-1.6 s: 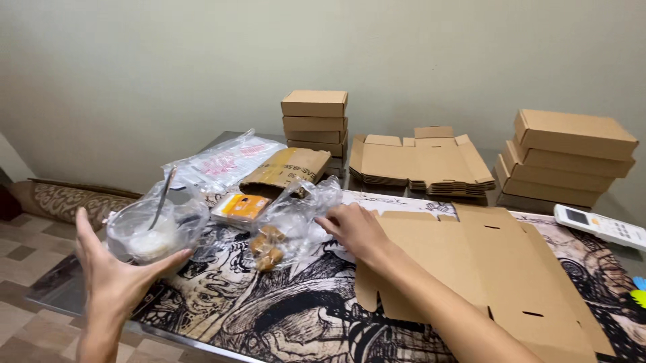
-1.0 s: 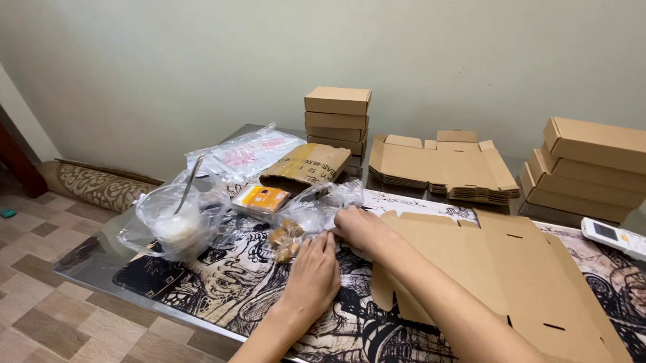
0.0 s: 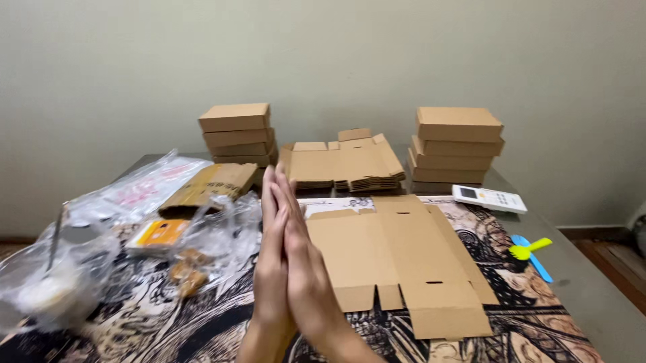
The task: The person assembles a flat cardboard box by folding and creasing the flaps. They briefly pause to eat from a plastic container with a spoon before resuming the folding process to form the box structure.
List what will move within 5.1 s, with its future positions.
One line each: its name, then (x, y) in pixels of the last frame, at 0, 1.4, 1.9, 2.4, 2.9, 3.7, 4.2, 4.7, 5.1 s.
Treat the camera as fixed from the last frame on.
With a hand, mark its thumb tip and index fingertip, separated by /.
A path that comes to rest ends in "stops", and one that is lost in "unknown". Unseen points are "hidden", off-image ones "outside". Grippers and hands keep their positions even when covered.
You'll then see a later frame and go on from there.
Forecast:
left hand: (263, 185)/(269, 149) (343, 172)/(356, 145) (343, 182)/(350, 144) (326, 174)/(352, 158) (393, 252)/(376, 223) (406, 300)/(404, 263) (410, 300)/(408, 263) (394, 303)/(407, 262) (401, 301)/(408, 263)
right hand: (291, 224)/(275, 179) (345, 211)/(340, 169) (341, 204)/(336, 164) (338, 215)/(334, 176) (375, 219)/(376, 201) (380, 213)/(381, 198) (389, 227)/(393, 206) (288, 238)/(311, 215) (265, 246)/(284, 227)

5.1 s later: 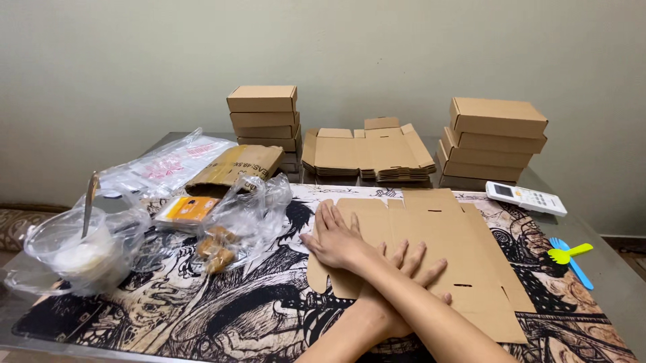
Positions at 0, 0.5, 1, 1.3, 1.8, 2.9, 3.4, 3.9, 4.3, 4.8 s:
left hand: (440, 296)/(447, 257) (445, 297)/(443, 262) (442, 297)/(441, 257) (444, 298)/(443, 259) (438, 292)/(441, 253) (459, 310)/(462, 278) (460, 306)/(462, 276) (458, 306)/(459, 278) (456, 303)/(454, 272) (454, 310)/(451, 263)
right hand: (300, 230)/(316, 212) (293, 252)/(316, 223) (312, 230)/(329, 202) (318, 254)/(334, 221) (351, 230)/(353, 212) (428, 239)/(429, 216) (448, 238)/(450, 218) (447, 238)/(448, 221) (442, 226)/(443, 212) (478, 304)/(464, 266)

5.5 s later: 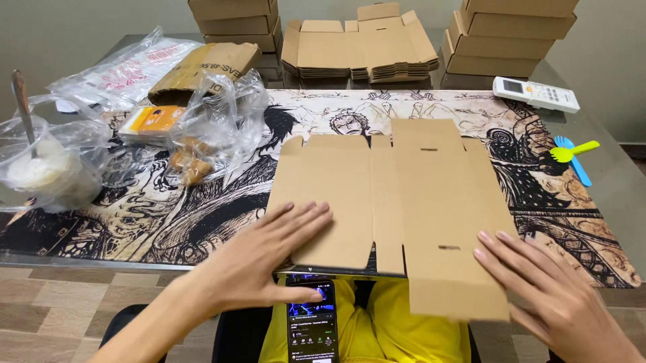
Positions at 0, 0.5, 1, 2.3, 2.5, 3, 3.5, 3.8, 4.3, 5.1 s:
flat cardboard box blank: (392, 210) (393, 191) (430, 101) (403, 147) stops
left hand: (323, 302)/(332, 212) (262, 159)/(297, 169) outside (357, 109)/(337, 94) (356, 110)/(337, 93) (355, 109)/(338, 94) (377, 117)/(359, 96) (462, 195)/(459, 151) (497, 249)/(503, 205) (494, 227)/(495, 207)

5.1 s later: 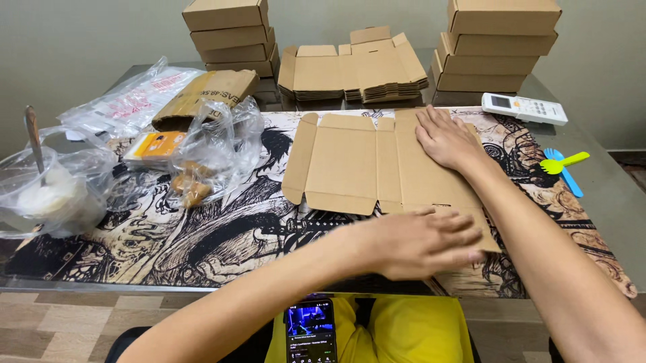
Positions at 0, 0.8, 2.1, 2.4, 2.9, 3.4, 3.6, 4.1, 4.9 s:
clear plastic bag of fried snacks: (216, 156) (216, 156) (216, 156) (196, 148) (183, 168) (183, 171) (190, 173) stops
piece of fried snack: hidden hidden hidden hidden hidden (174, 166) (163, 145) hidden hidden
left hand: (479, 252)/(483, 229) (439, 192)/(424, 167) (324, 196)/(323, 171) (221, 146)/(220, 155) (173, 172)/(184, 173) (171, 175)/(174, 171) (170, 166)/(157, 148) unknown

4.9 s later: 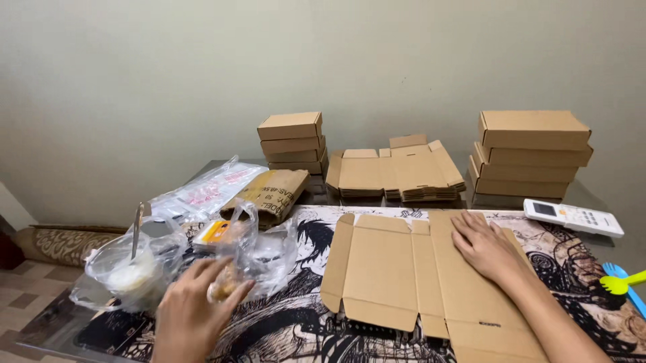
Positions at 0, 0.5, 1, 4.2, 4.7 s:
left hand: (256, 292)/(236, 262) (240, 275)/(241, 274) (245, 287)/(239, 255) (505, 351)/outside (484, 304)/(456, 253)
right hand: (452, 235)/(453, 217) (453, 235)/(454, 217) (455, 236)/(454, 218) (445, 225)/(445, 210) (448, 223)/(445, 206)

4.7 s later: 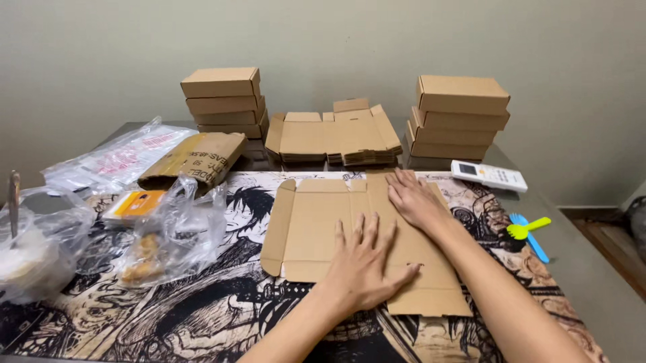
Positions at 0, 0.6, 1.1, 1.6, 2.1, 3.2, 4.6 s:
flat cardboard box blank: (368, 237) (368, 237) (368, 237) (368, 237) (365, 235) (364, 237) (349, 234)
left hand: (418, 267)/(395, 219) (430, 287)/(394, 221) (432, 297)/(398, 226) (400, 242)/(380, 204) (326, 205)/(309, 182) (319, 210)/(303, 190) (346, 216)/(342, 189)
right hand: (388, 189)/(386, 173) (388, 186)/(385, 175) (388, 188)/(387, 177) (377, 200)/(386, 179) (383, 198)/(385, 180) (325, 208)/(334, 187) (396, 267)/(386, 232)

